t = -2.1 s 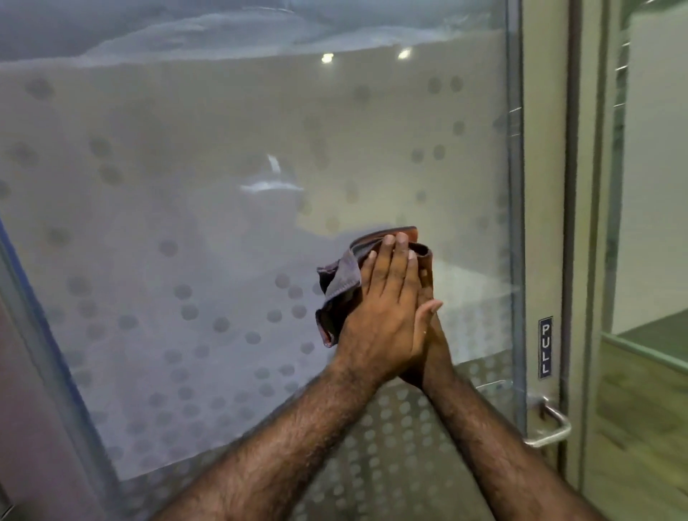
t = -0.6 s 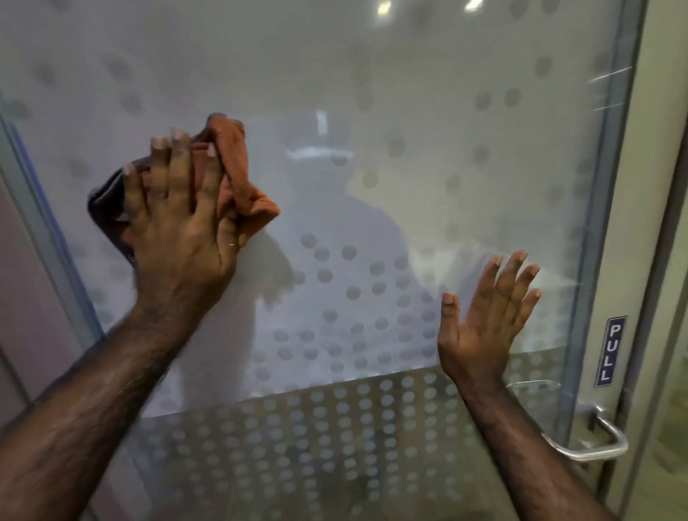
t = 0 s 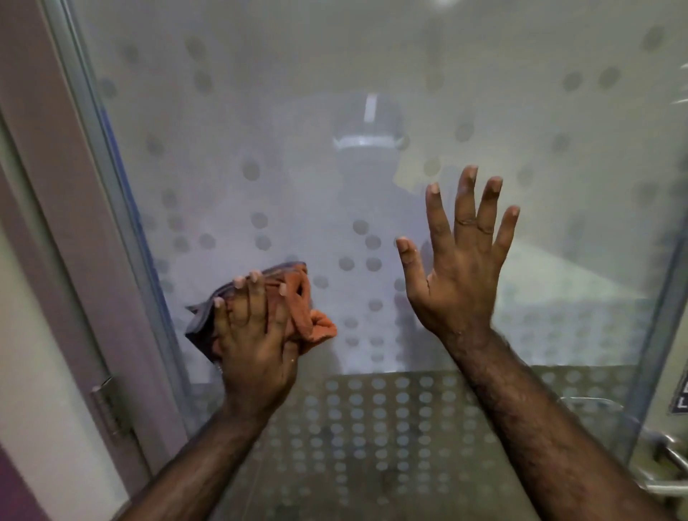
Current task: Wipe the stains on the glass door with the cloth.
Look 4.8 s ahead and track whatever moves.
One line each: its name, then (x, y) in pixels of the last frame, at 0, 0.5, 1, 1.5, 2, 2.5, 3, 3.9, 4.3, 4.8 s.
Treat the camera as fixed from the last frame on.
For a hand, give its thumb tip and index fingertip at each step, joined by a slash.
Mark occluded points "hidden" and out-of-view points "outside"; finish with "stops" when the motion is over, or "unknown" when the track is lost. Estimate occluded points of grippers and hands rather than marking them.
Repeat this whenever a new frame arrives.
orange and grey cloth: (263, 312) (443, 366) (502, 378) (506, 375) (528, 333) (426, 358) (502, 304) (474, 475) outside outside
left hand: (287, 326)/(270, 279) (463, 384)/(472, 350) (496, 374)/(516, 334) (448, 317)/(449, 269) (383, 229)/(357, 164) (385, 231)/(360, 163) (387, 233)/(361, 166) (435, 329)/(427, 280) (514, 520)/outside outside
right hand: (408, 234)/(445, 185) (485, 242)/(519, 191) (583, 373)/(577, 360) (450, 375)/(516, 361) (479, 318)/(556, 311) (402, 385)/(424, 337) (457, 298)/(520, 278) (470, 473)/(437, 463) outside/(570, 518) outside

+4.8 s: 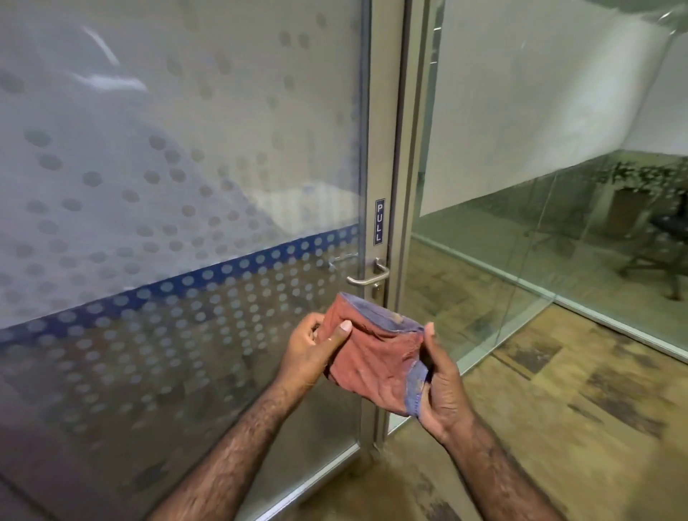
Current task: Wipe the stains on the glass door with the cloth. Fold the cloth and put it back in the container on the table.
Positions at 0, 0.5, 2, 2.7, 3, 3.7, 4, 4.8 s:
orange and grey cloth: (376, 354) (417, 389) outside outside outside outside outside outside
left hand: (352, 329)/(338, 334) (455, 368)/(432, 358) outside outside outside outside outside outside
right hand: (421, 326)/(382, 324) (432, 387)/(438, 364) outside outside outside outside outside outside

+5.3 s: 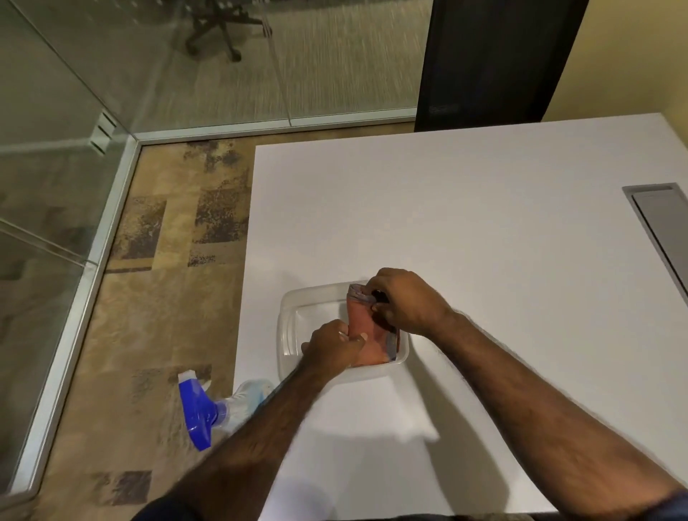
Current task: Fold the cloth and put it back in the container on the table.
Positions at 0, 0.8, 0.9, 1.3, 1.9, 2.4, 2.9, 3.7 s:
spray bottle with blue nozzle: (229, 408) (229, 408) (229, 408) (229, 408) (229, 408) (227, 423) (256, 341) (302, 330)
left hand: (364, 335)/(351, 341) (355, 374)/(339, 336) (354, 396)/(337, 351) (299, 489)/(288, 447) (223, 434)/(186, 391) (225, 426)/(209, 405) (254, 352)/(234, 321) (306, 328)/(286, 307)
right hand: (381, 306)/(370, 297) (371, 361)/(370, 329) (364, 373)/(363, 341) (284, 440)/(299, 393) (205, 450)/(234, 389) (208, 439)/(224, 397) (242, 363)/(252, 317) (295, 339)/(301, 309)

